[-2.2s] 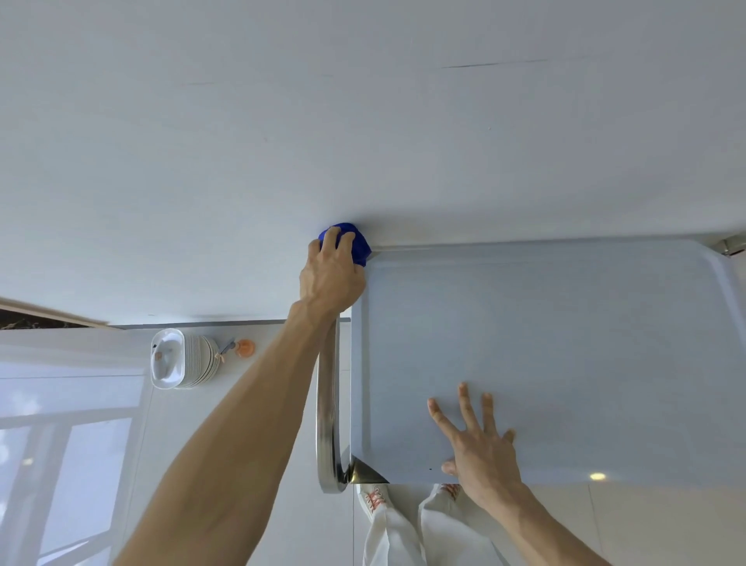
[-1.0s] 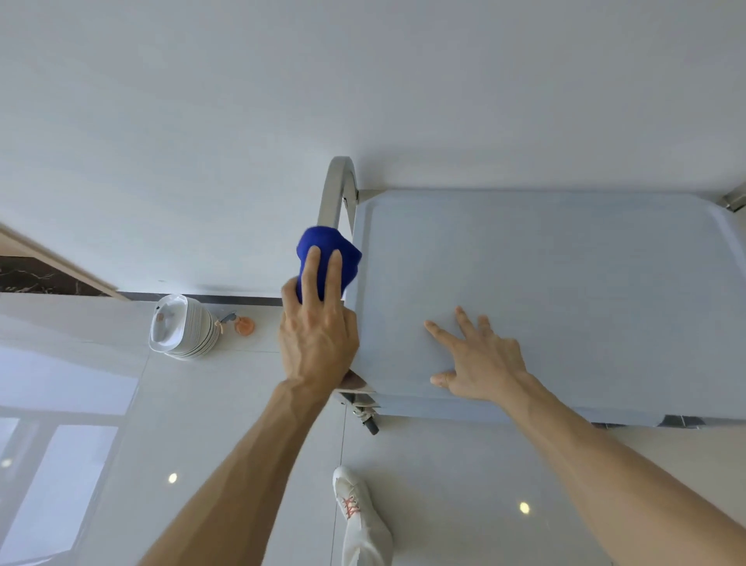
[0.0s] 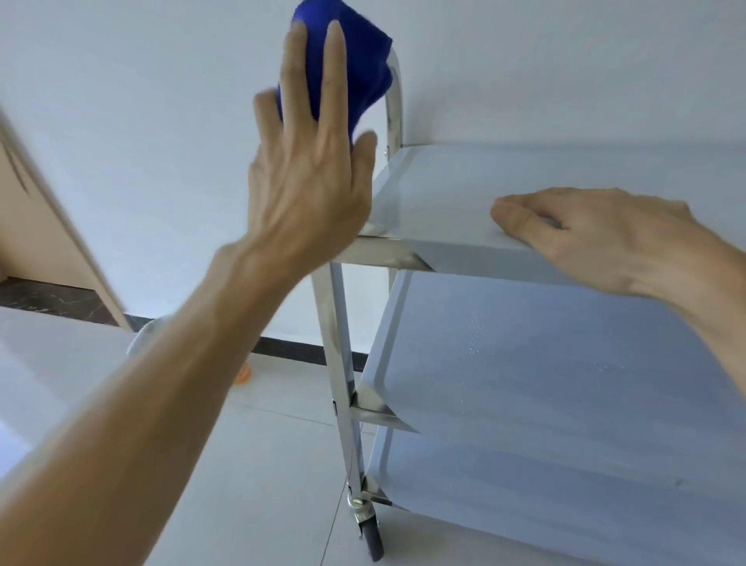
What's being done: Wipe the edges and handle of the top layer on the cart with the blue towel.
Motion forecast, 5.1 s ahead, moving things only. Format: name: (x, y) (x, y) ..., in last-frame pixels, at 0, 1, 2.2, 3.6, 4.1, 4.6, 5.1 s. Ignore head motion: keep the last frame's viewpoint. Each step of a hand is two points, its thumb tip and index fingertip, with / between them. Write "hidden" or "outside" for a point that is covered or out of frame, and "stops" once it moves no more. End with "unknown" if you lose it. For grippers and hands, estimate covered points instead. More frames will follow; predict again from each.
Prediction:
blue towel: (338, 64) (364, 305) (448, 248) outside (682, 276) outside outside
left hand: (355, 131)/(330, 31) (360, 276)/(341, 257) (313, 262)/(308, 219) (330, 248)/(325, 194) (554, 151)/(584, 159) (555, 189)/(568, 205) (545, 194)/(577, 200)
right hand: (507, 195)/(493, 188) (519, 205)/(499, 215) (347, 232)/(368, 221) (654, 303)/(629, 221) (620, 216)/(608, 229) outside outside

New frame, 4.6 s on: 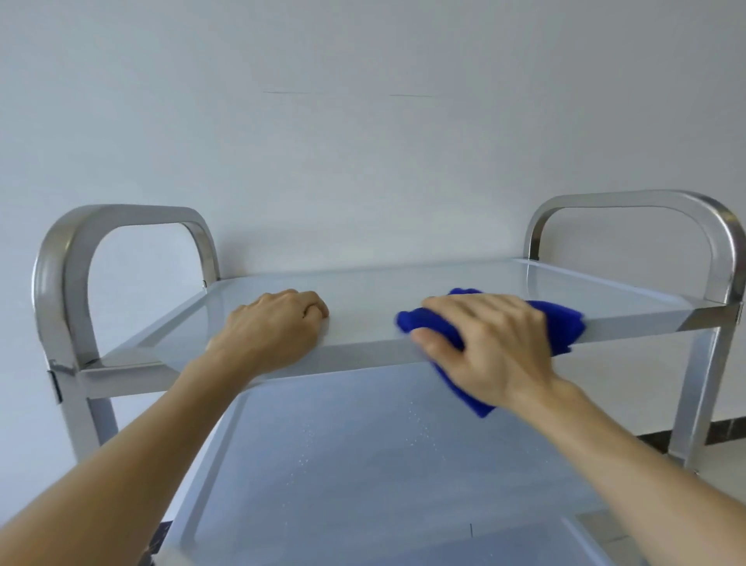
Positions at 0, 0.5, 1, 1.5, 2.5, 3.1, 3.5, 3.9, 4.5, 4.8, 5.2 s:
blue towel: (490, 342) (583, 333) (593, 333) (590, 334) (699, 314) outside outside (721, 277) (693, 362) (680, 447) outside
left hand: (306, 302)/(326, 312) (297, 307)/(328, 308) (446, 289)/(473, 279) (454, 297)/(473, 296) (562, 289)/(551, 300) (557, 292)/(552, 300) (557, 290)/(547, 301) (554, 290)/(542, 304) (553, 292)/(543, 306) (549, 289)/(543, 303) (549, 289)/(537, 302)
right hand: (424, 316)/(434, 309) (543, 299)/(538, 307) (545, 310)/(536, 307) (535, 327)/(538, 308) (654, 293)/(658, 303) outside outside (723, 255)/outside (679, 329)/(718, 322) (656, 428)/(691, 411) (731, 421)/outside

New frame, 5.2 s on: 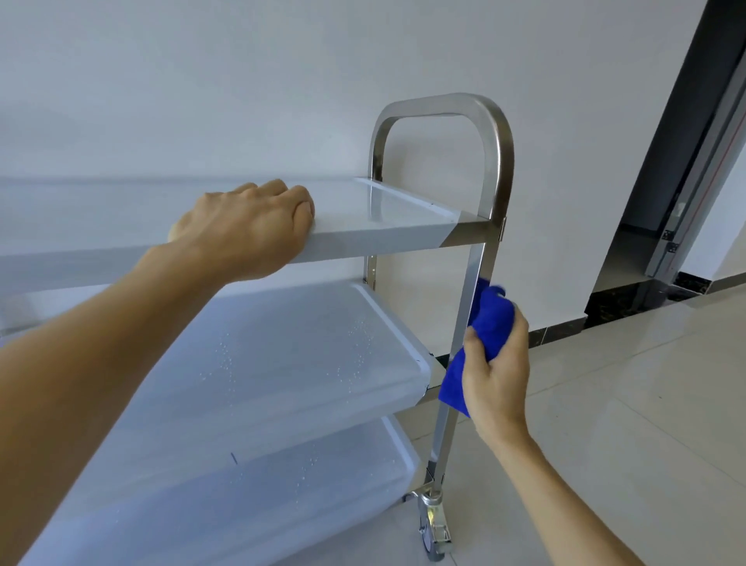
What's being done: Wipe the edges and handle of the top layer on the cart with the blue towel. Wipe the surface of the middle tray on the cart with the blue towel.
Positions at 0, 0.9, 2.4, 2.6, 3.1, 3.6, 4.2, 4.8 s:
blue towel: (480, 344) (406, 389) (401, 379) (412, 360) (345, 370) (282, 338) (332, 300) (270, 395)
left hand: (299, 194)/(304, 213) (213, 412)/(219, 391) (181, 419)/(200, 396) (182, 419)/(201, 395) (179, 417)/(198, 385) (188, 413)/(202, 389) (188, 413)/(200, 389) (166, 412)/(179, 409)
right hand: (471, 330)/(497, 295) (367, 376)/(361, 359) (348, 370)/(356, 354) (364, 340)/(373, 344) (296, 380)/(302, 351) (234, 347)/(242, 333) (286, 298)/(304, 298) (219, 412)/(210, 388)

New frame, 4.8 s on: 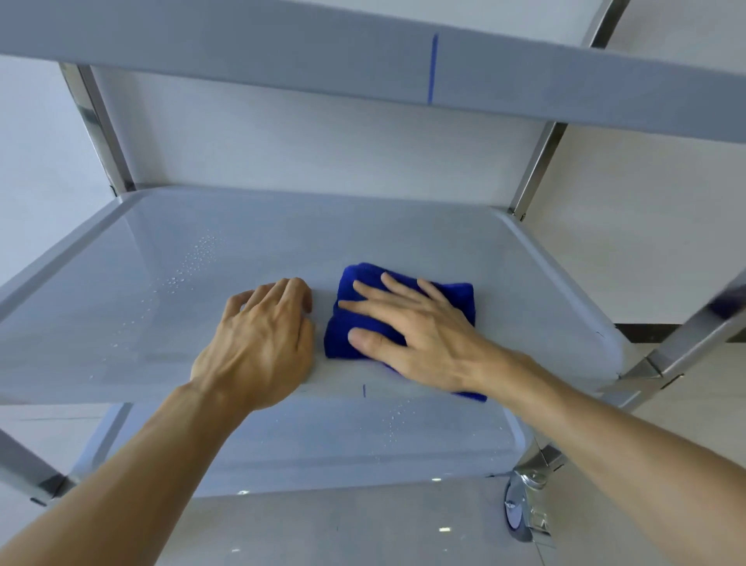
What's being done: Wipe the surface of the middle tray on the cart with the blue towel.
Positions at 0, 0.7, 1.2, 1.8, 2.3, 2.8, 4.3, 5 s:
blue towel: (402, 324) (406, 363) (353, 358) (361, 359) (226, 379) (225, 388) (251, 248) (252, 229)
left hand: (294, 314)/(305, 313) (297, 292)/(307, 292) (392, 399)/(410, 339) (435, 404)/(418, 328) (245, 352)/(288, 331) (265, 390)/(272, 338) (295, 250)/(276, 225) (292, 228)/(272, 211)
right hand: (355, 332)/(341, 298) (510, 307)/(490, 301) (524, 315)/(494, 300) (517, 312)/(495, 299) (512, 313)/(491, 301) (511, 312)/(492, 301) (440, 303)/(431, 277) (430, 305)/(432, 273)

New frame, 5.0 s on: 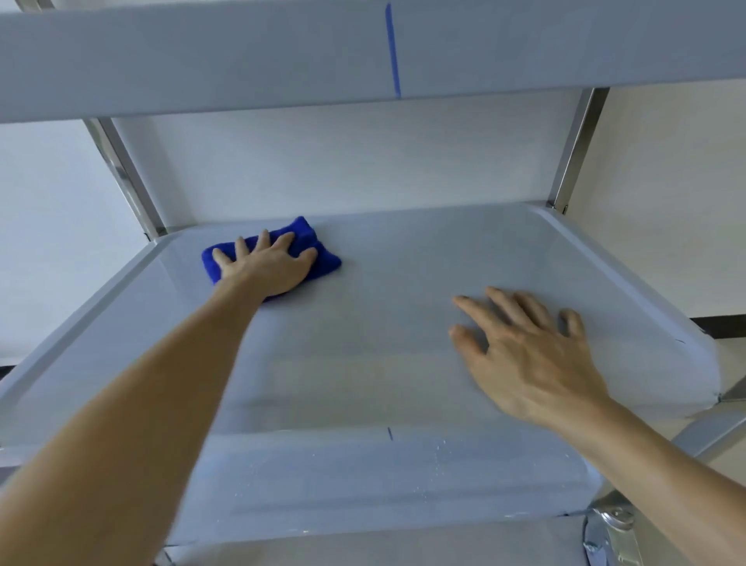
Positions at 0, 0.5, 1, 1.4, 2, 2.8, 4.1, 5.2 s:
blue towel: (272, 258) (413, 246) (206, 248) (339, 263) (168, 278) (173, 250) (60, 381) (59, 421)
left hand: (310, 252)/(291, 238) (442, 241)/(438, 225) (241, 241)/(228, 227) (371, 269)/(369, 244) (202, 279)/(203, 256) (203, 242)/(194, 228) (92, 389)/(125, 335) (85, 453)/(103, 397)
right hand: (460, 325)/(461, 287) (462, 323)/(463, 282) (459, 325)/(462, 284) (460, 323)/(461, 284) (454, 323)/(454, 294) (288, 326)/(300, 285) (286, 324)/(299, 291) (295, 335)/(308, 303)

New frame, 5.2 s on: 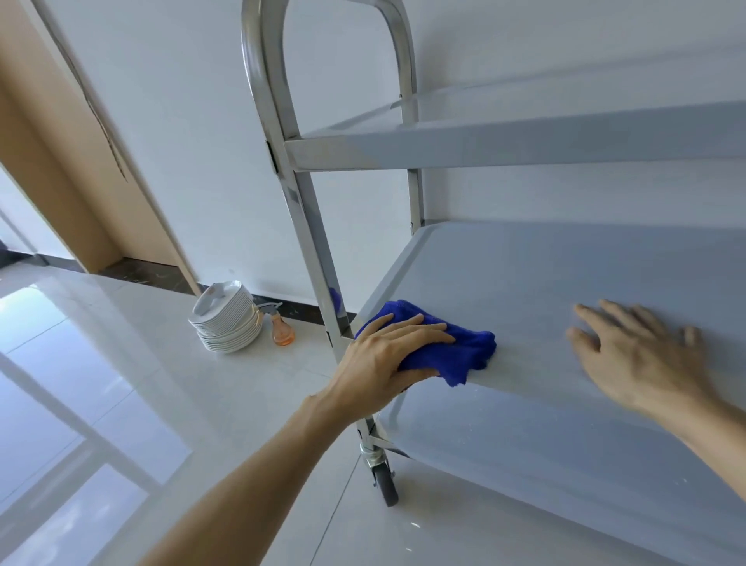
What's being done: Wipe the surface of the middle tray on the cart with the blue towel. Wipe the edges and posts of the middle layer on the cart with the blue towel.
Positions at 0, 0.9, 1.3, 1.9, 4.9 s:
blue towel: (425, 341) (305, 200) (334, 307) (328, 295) hidden
left hand: (440, 365)/(449, 333) (339, 189)/(265, 158) (350, 292)/(315, 279) (342, 272)/(315, 270) unknown

